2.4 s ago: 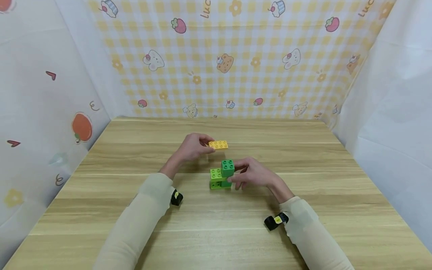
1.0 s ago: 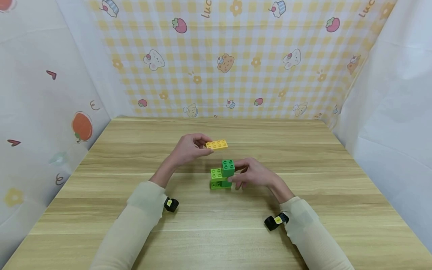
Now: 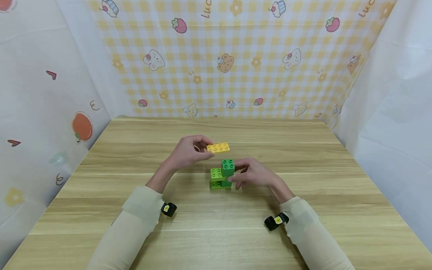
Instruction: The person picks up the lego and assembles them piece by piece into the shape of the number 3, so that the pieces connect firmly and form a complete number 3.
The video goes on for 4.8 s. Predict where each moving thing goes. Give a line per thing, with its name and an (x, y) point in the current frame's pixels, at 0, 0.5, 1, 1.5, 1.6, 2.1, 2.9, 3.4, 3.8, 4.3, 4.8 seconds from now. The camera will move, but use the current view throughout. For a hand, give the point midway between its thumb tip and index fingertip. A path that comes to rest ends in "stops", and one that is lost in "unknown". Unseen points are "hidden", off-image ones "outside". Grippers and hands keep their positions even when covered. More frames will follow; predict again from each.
yellow lego plate: (218, 148) (219, 150) (220, 155) (221, 158) (221, 158) stops
left hand: (211, 152) (211, 154) (212, 159) (213, 162) (214, 163) (214, 164) stops
right hand: (224, 177) (223, 176) (223, 176) (223, 177) (224, 177) (224, 177) (223, 177) (223, 178) (222, 168) (222, 164) (222, 164)

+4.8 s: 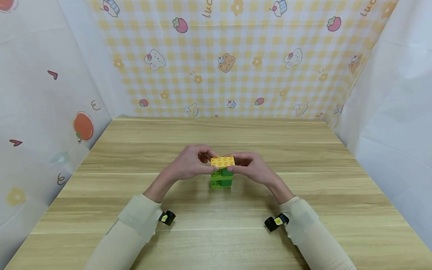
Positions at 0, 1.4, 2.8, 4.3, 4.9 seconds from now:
yellow lego plate: (223, 161) (223, 163) (223, 163) (217, 134) (213, 132)
green lego stack: (222, 177) (222, 178) (223, 178) (217, 153) (215, 150)
left hand: (214, 166) (214, 170) (213, 177) (206, 149) (204, 147)
right hand: (223, 164) (224, 168) (224, 176) (219, 148) (217, 146)

